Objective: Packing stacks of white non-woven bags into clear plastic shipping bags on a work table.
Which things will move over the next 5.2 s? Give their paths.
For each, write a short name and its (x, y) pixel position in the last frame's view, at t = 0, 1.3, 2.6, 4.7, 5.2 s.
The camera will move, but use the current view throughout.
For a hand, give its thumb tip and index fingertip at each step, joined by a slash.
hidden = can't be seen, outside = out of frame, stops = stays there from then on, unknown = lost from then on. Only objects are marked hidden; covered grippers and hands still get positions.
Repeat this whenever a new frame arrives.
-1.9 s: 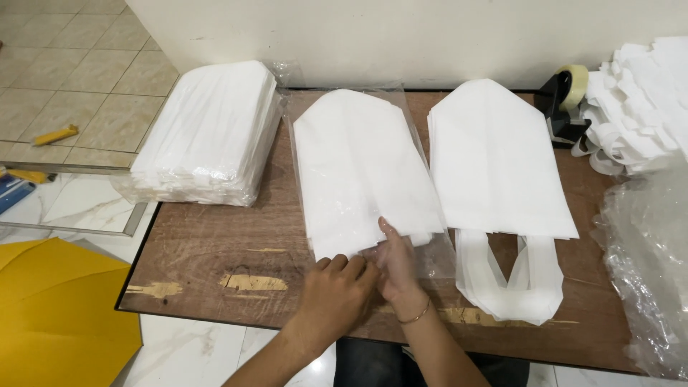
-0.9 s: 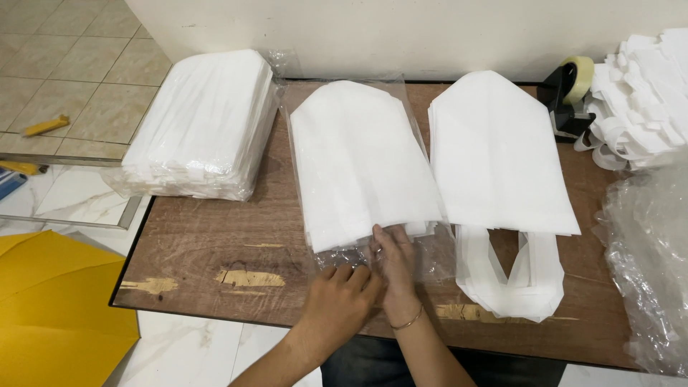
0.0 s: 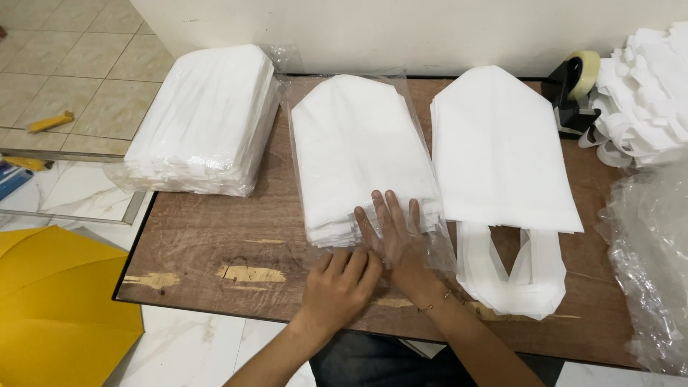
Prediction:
bunch of white non-woven bags: (501, 157) (524, 157) (546, 190) (555, 300) (505, 313)
clear plastic shipping bag: (363, 172) (384, 183) (384, 183) (384, 183) (373, 177)
left hand: (366, 255)/(370, 261) (564, 328)/(560, 294) (480, 248)/(476, 194) (379, 290)/(382, 270) (373, 228)/(367, 231)
right hand: (369, 244)/(358, 210) (558, 211)/(580, 193) (636, 210)/(641, 187) (606, 386)/(587, 372) unknown

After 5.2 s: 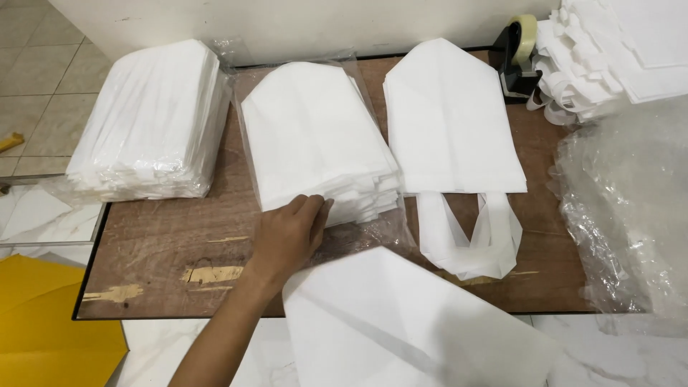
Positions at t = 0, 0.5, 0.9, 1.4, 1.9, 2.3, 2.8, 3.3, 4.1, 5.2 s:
bunch of white non-woven bags: (475, 276) (430, 294) (394, 309) (389, 295) (357, 268) (365, 289) (339, 275) (313, 177) (303, 151) (292, 124)
clear plastic shipping bag: (320, 156) (315, 157) (317, 159) (319, 162) (316, 165) (314, 167) (312, 174) (311, 183) (308, 170) (297, 147)
left hand: (324, 206)/(319, 211) (335, 242)/(329, 248) (333, 246)/(327, 253) (331, 242)/(324, 260) (330, 247)/(326, 257) (326, 248)/(316, 256) (314, 257)/(310, 266) (317, 267)/(316, 261) (312, 263)/(315, 261) (290, 235)/(296, 231)

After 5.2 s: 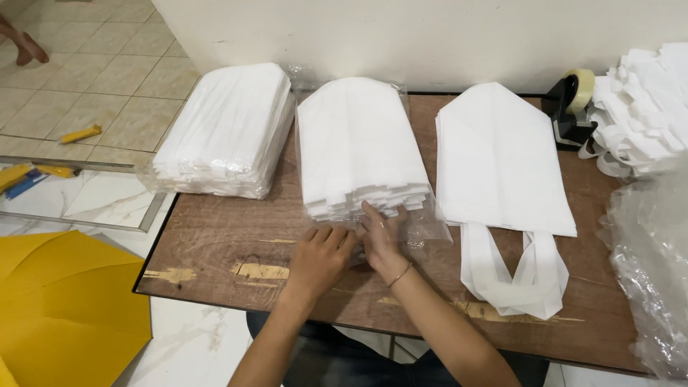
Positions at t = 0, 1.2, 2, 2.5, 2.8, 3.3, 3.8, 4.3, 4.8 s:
left hand: (345, 241)/(351, 238) (344, 245)/(347, 241) (340, 239)/(344, 235) (346, 244)/(349, 241) (351, 248)/(354, 244) (350, 254)/(351, 248) (347, 253)/(349, 249) (389, 278)/(385, 258) (523, 218)/(503, 187)
right hand: (362, 197)/(401, 205) (350, 226)/(358, 217) (348, 240)/(341, 215) (366, 237)/(369, 221) (365, 240)/(368, 221) (360, 233)/(362, 220) (360, 240)/(364, 227) (405, 299)/(393, 278) (548, 199)/(569, 198)

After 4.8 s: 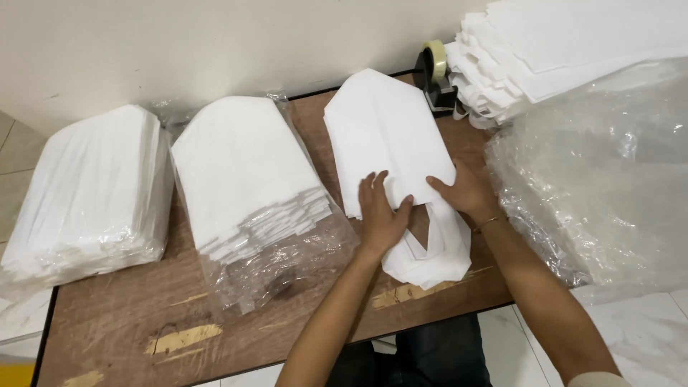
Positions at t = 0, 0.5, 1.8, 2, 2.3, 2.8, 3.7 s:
bunch of white non-woven bags: (387, 145) (389, 141) (412, 147) (394, 148) (413, 154) (459, 179) (447, 199)
left hand: (408, 200)/(385, 175) (395, 203)/(372, 184) (387, 204)/(374, 190) (388, 203)/(380, 190) (407, 208)/(398, 192) (437, 235)/(429, 233) (430, 270)/(413, 241)
right hand: (428, 173)/(447, 165) (443, 161)/(453, 156) (481, 163)/(490, 141) (480, 184)/(502, 163) (500, 191)/(488, 188) (484, 195)/(472, 187) (468, 236)/(473, 220)

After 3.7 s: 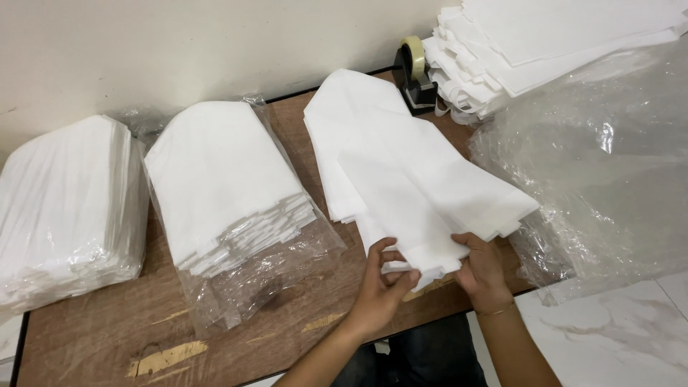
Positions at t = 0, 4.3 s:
bunch of white non-woven bags: (430, 199) (290, 311)
left hand: (415, 274)/(397, 245) (264, 224)/(237, 201)
right hand: (453, 236)/(458, 219) outside/(330, 372)

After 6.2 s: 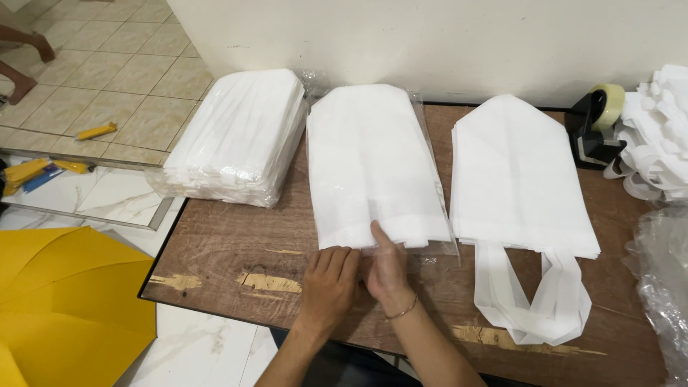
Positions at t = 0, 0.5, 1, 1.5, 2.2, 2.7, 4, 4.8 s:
bunch of white non-woven bags: (374, 169) (371, 154) stops
bunch of white non-woven bags: (519, 181) (519, 181) (519, 181) (519, 181) (519, 181) (519, 181) (532, 179) (553, 176)
left hand: (350, 258)/(356, 254) (360, 261)/(366, 256) (365, 263)/(369, 257) (359, 269)/(365, 263) (354, 266)/(357, 262) (451, 294)/(442, 276) (496, 223)/(488, 200) (532, 214)/(520, 190)
right hand: (372, 221)/(363, 224) (373, 182)/(364, 186) (383, 194)/(377, 202) (362, 223)/(367, 231) (370, 247)/(374, 242) (440, 316)/(430, 304) (605, 217)/(612, 208) (636, 232)/(643, 222)

